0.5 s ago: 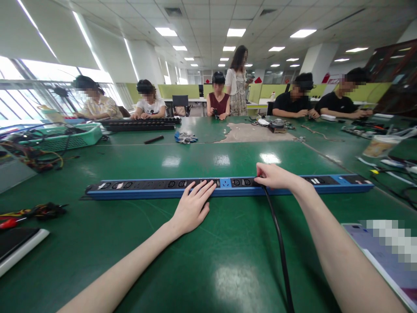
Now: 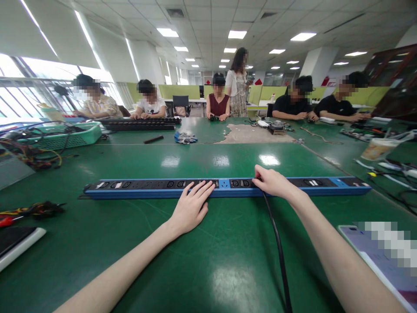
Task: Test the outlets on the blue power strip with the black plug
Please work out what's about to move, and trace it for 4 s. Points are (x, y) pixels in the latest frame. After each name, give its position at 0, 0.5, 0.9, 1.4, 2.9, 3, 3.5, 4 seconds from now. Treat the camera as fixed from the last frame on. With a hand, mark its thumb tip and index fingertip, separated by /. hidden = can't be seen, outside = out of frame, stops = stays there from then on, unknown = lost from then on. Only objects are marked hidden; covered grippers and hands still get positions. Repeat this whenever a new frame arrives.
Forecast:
black plug with power cord: (258, 181) (258, 182) (287, 158) hidden (286, 175) (287, 174) (353, 139) (285, 160)
right hand: (254, 180)/(258, 178) (254, 177)/(263, 181) (285, 154)/(292, 159) unknown

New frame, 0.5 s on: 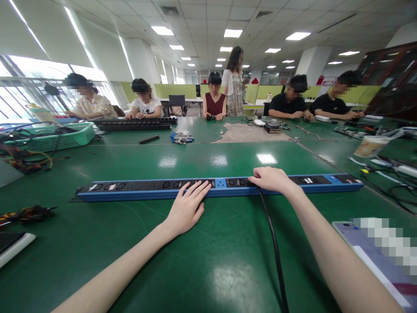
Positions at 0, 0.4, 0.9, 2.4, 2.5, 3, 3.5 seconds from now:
black plug with power cord: (254, 182) (282, 157) hidden (281, 175) (282, 173) (346, 138) (280, 159)
right hand: (250, 177)/(260, 181) (280, 153)/(288, 158) unknown

